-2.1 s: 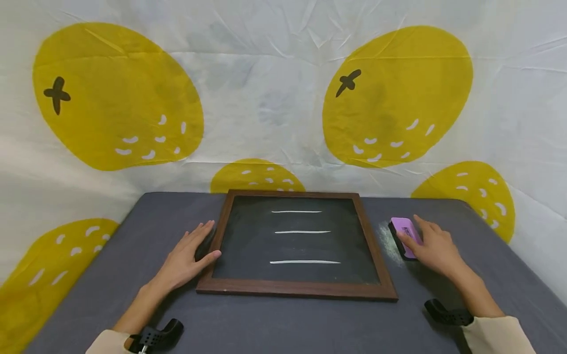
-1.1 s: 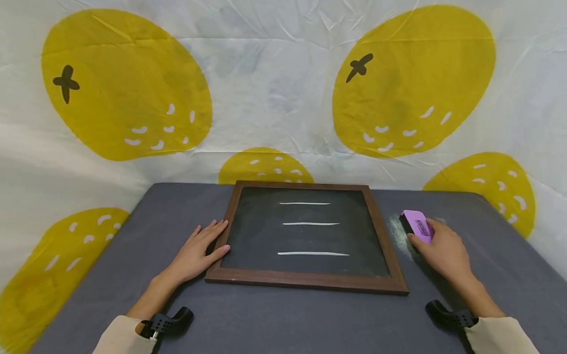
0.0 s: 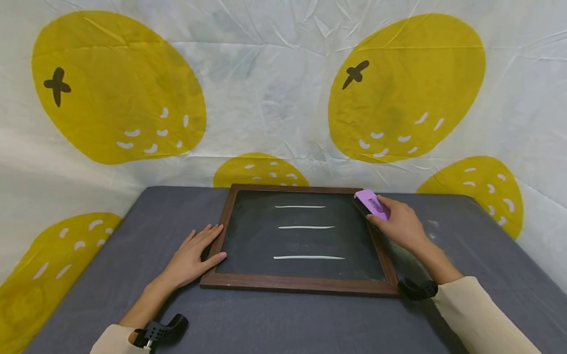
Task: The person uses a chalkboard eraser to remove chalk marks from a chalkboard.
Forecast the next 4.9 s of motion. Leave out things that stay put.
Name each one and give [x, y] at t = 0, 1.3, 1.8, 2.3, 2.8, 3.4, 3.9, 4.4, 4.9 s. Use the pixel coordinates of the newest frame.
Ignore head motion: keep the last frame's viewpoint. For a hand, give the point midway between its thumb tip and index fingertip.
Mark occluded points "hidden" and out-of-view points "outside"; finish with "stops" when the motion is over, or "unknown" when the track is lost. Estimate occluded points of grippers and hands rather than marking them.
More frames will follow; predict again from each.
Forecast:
purple chalkboard eraser: [371, 206] [336, 202] [328, 201] [313, 200] [296, 199] [281, 199] [282, 204] [307, 203] [336, 205]
right hand: [380, 206] [346, 203] [336, 202] [321, 201] [305, 201] [288, 201] [290, 205] [316, 203] [345, 206]

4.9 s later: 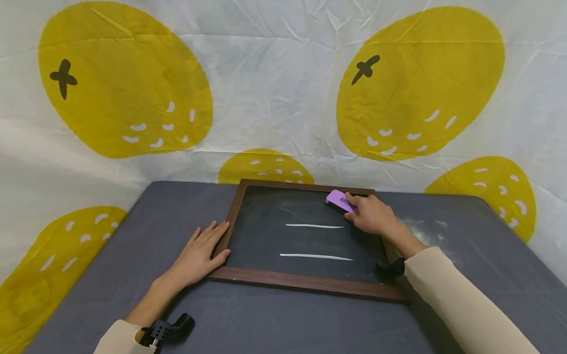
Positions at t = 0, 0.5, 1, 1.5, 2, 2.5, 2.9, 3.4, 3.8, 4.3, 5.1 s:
purple chalkboard eraser: [341, 203] [337, 200] [325, 197] [296, 195] [283, 202] [306, 202] [346, 207] [344, 212] [342, 213] [337, 213] [309, 213]
right hand: [351, 204] [348, 201] [332, 202] [303, 199] [291, 204] [314, 204] [355, 208] [352, 217] [348, 218] [344, 221] [315, 221]

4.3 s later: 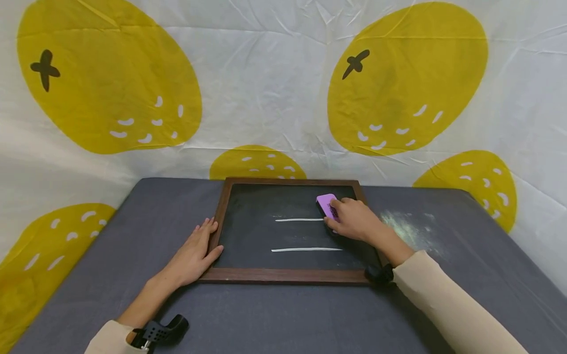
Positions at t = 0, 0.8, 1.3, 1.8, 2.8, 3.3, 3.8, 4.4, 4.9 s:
purple chalkboard eraser: [329, 207] [301, 208] [284, 208] [277, 214] [319, 206] [339, 206] [339, 214] [314, 213] [285, 210]
right hand: [335, 215] [307, 216] [289, 214] [282, 219] [328, 211] [345, 211] [342, 224] [318, 223] [287, 217]

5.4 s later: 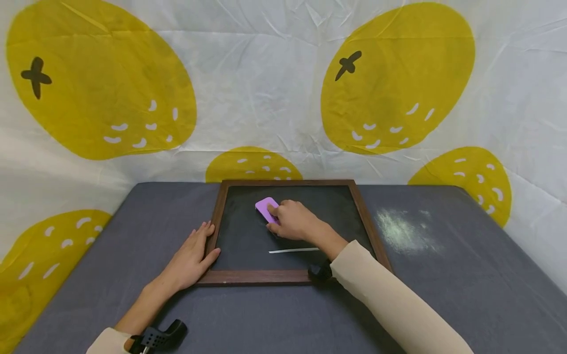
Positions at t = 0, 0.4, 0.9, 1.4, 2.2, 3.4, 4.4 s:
purple chalkboard eraser: [270, 211] [257, 212] [326, 215] [342, 228] [325, 232] [267, 228] [269, 238]
right hand: [272, 217] [264, 217] [331, 218] [346, 232] [329, 241] [270, 236] [276, 243]

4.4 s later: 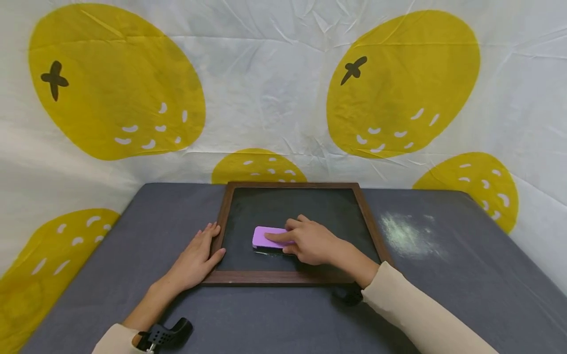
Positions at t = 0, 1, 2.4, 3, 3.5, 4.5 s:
purple chalkboard eraser: [274, 239] [341, 229] [266, 234] [258, 250] [262, 257] [310, 258]
right hand: [281, 244] [345, 235] [269, 242] [265, 258] [270, 265] [318, 266]

